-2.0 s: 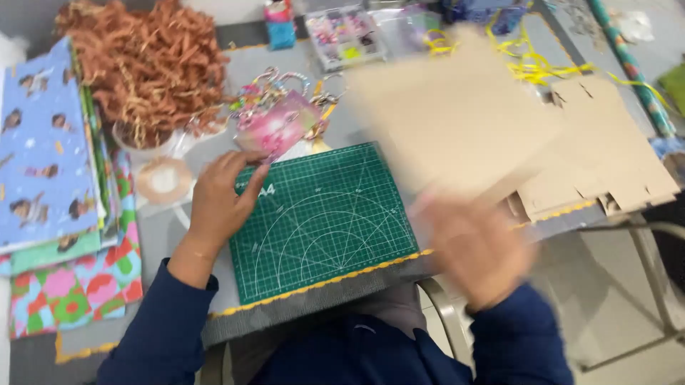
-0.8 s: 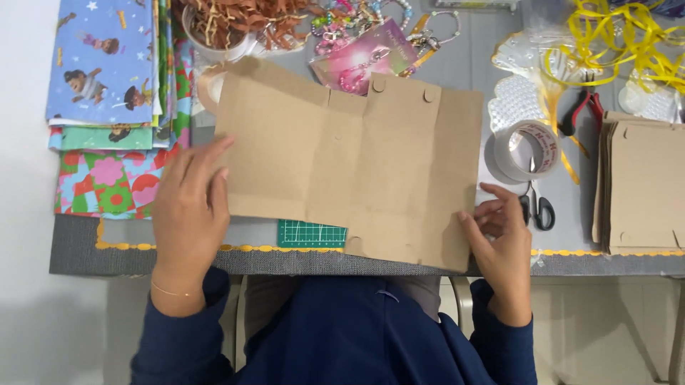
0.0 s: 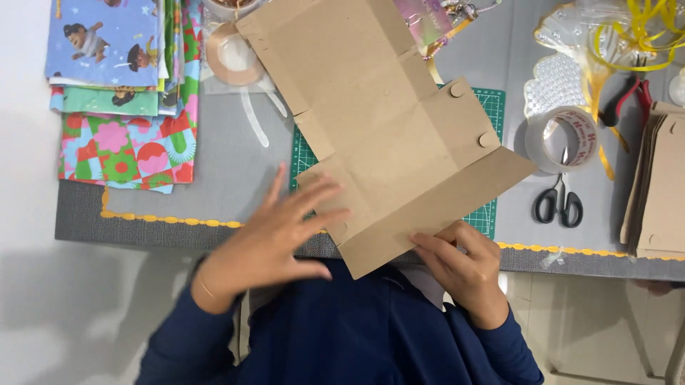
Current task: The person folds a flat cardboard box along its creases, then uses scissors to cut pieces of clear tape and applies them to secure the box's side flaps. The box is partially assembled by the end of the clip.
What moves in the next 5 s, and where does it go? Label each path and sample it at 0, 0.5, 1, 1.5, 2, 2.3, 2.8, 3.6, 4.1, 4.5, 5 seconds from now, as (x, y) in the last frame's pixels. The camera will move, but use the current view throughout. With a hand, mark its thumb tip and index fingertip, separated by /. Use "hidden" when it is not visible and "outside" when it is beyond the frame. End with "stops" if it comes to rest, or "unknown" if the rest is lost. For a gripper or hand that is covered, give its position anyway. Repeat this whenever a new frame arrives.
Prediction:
brown cardboard box blank: (375, 128) (382, 123) (382, 122) (386, 118) (395, 116) (400, 121) (397, 171) (388, 162) (392, 166) (381, 163) (363, 172)
left hand: (328, 276)/(352, 215) (335, 232)/(336, 233) (350, 220)/(363, 190) (376, 240)/(367, 178) (338, 235)/(363, 189) (332, 215)/(359, 204) (320, 213)/(306, 178) (324, 198)/(294, 148) (326, 199)/(295, 148) (311, 189)/(285, 140) (327, 190)/(301, 152)
right hand: (419, 237)/(417, 235) (432, 205)/(443, 208) (376, 214)/(390, 176) (389, 225)/(411, 170) (404, 244)/(433, 174) (435, 230)/(438, 185) (472, 216)/(489, 191) (439, 194)/(457, 155) (361, 206)/(368, 161) (405, 200)/(422, 156) (397, 223)/(416, 188)

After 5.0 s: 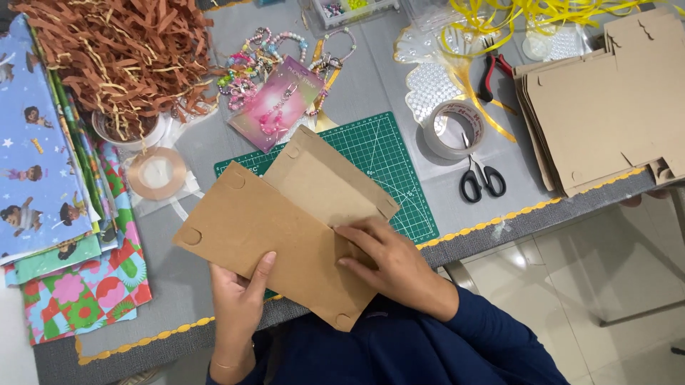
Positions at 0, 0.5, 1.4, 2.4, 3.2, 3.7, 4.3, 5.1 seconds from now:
brown cardboard box blank: (294, 227) (296, 231) (301, 236) (302, 239) (240, 262) (323, 191) (254, 207) (251, 220)
left hand: (268, 255)/(238, 232) (273, 242)/(213, 208) (303, 247)/(257, 206) (298, 246)/(259, 210) (262, 300)/(232, 304) (330, 294)/(309, 272) (218, 272)/(191, 255) (335, 303)/(327, 257)
right hand: (342, 258)/(343, 222) (371, 220)/(373, 185) (339, 218)/(340, 175) (382, 259)/(377, 246) (315, 294)/(300, 251) (356, 217)/(376, 226) (378, 190)/(363, 190) (389, 244)/(358, 243)

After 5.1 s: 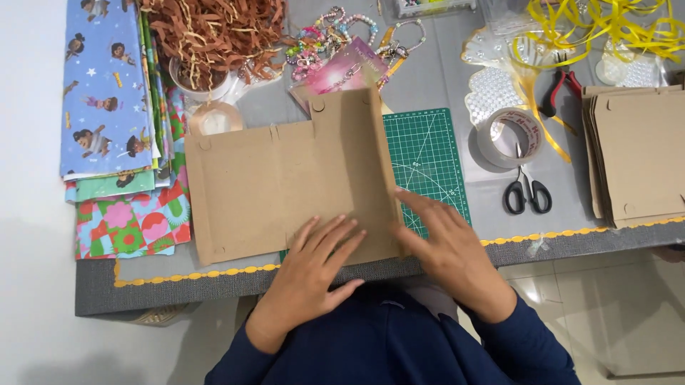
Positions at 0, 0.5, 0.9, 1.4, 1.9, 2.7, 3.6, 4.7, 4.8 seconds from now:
brown cardboard box blank: (300, 184) (317, 177) (320, 173) (319, 168) (316, 171) (314, 171) (312, 184) (324, 192) (339, 194)
left hand: (363, 280)/(364, 234) (380, 264)/(376, 222) (377, 231)/(383, 226) (391, 237)/(397, 241) (386, 244)/(392, 246) (383, 239)/(391, 245) (373, 240)/(388, 238) (381, 251)/(389, 256) (389, 262)/(389, 271)
right hand: (426, 235)/(397, 226) (441, 215)/(429, 217) (427, 210)/(443, 189) (420, 218)/(397, 221) (406, 227)/(395, 225) (401, 233)/(392, 232) (390, 230)/(390, 231) (406, 269)/(401, 252) (431, 269)/(416, 249)

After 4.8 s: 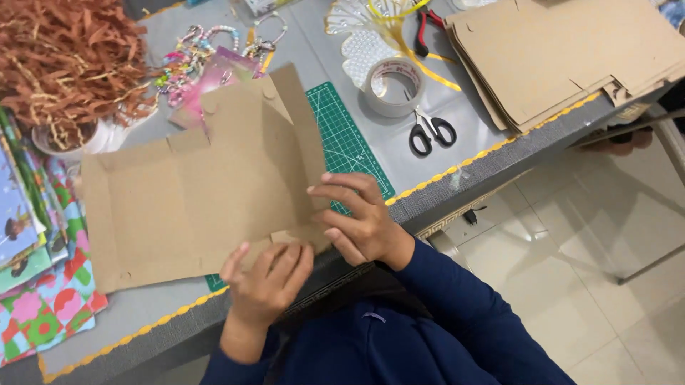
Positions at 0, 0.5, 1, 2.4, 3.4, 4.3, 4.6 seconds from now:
brown cardboard box blank: (214, 192) (279, 141) (264, 126) (222, 109) (221, 106) (213, 106) (217, 127)
left hand: (301, 242)/(306, 251) (218, 205)/(223, 210) (212, 192)/(215, 165) (224, 196)/(229, 184) (245, 202)/(231, 183) (221, 178)/(217, 177) (197, 193)/(195, 187)
right hand: (332, 230)/(324, 220) (360, 186)/(364, 189) (267, 189)/(269, 188) (241, 196)/(250, 200) (238, 181)/(240, 186) (238, 248)/(298, 255) (238, 249)/(289, 258)

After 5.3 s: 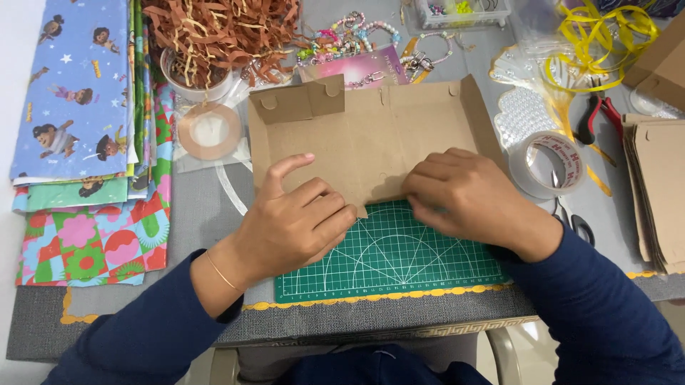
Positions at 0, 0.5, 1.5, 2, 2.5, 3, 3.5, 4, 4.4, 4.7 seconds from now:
brown cardboard box blank: (369, 144) (355, 140) (366, 155) stops
left hand: (360, 206)/(344, 216) (360, 206)/(360, 218) (377, 222)/(359, 216) (377, 222)/(369, 220) (371, 221)/(361, 219) (365, 217)/(358, 227) (363, 223)/(357, 230) (363, 231)/(357, 240) (360, 222)/(356, 229) (373, 231)/(366, 217)
right hand: (409, 197)/(413, 196) (377, 203)/(379, 205) (392, 218)/(389, 208) (391, 221)/(396, 220) (389, 223)/(394, 226) (385, 224)/(394, 226) (382, 224)/(387, 222) (384, 221)/(385, 219) (381, 225)/(384, 220) (380, 226)/(385, 219)

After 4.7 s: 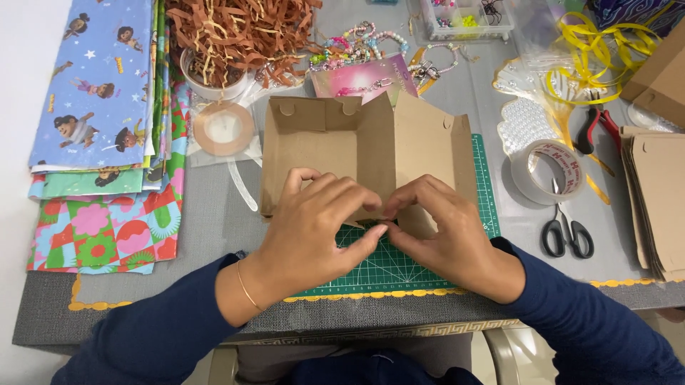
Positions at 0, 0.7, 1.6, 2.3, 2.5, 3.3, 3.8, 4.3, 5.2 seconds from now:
small piece of clear tape: hidden (363, 196) hidden (359, 231) (360, 229) (480, 287) (565, 329) (587, 295) (576, 283)
left hand: (381, 223)/(374, 211) (353, 192)/(348, 203) (356, 252)/(373, 251) (353, 234)/(348, 237) (356, 230)/(349, 237) (414, 275)/(413, 276) (553, 310)/(554, 317) (524, 324)/(524, 312) (502, 304)/(502, 298)
right hand: (386, 221)/(391, 214) (381, 225)/(385, 216) (480, 303)/(459, 302) (591, 302)/(588, 306) (597, 301)/(604, 308) (569, 307)/(576, 319) (559, 334)/(551, 342) (585, 300)/(586, 298) (585, 283)/(578, 283)

